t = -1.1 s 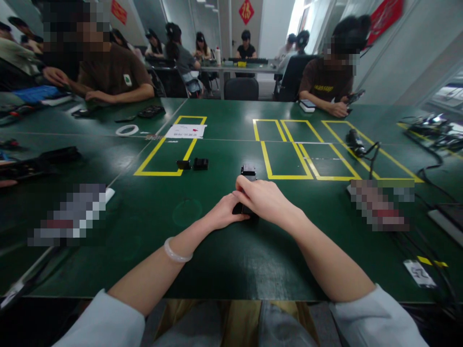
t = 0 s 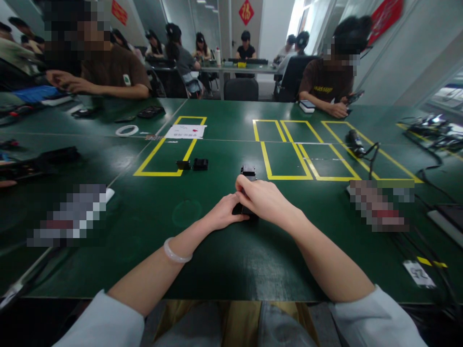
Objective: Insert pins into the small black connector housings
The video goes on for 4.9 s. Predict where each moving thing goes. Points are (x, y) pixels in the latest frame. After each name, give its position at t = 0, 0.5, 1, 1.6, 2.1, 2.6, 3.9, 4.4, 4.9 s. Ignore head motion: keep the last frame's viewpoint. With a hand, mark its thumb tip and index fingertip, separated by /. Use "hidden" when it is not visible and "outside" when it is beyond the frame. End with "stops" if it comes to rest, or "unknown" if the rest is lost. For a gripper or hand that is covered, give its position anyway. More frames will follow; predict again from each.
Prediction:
thin small screwdriver: hidden hidden hidden (242, 178) (242, 178) (241, 178) (243, 196) stops
right hand: (238, 193)/(239, 190) (239, 193)/(239, 190) (238, 193)/(240, 190) (241, 186)/(242, 185) stops

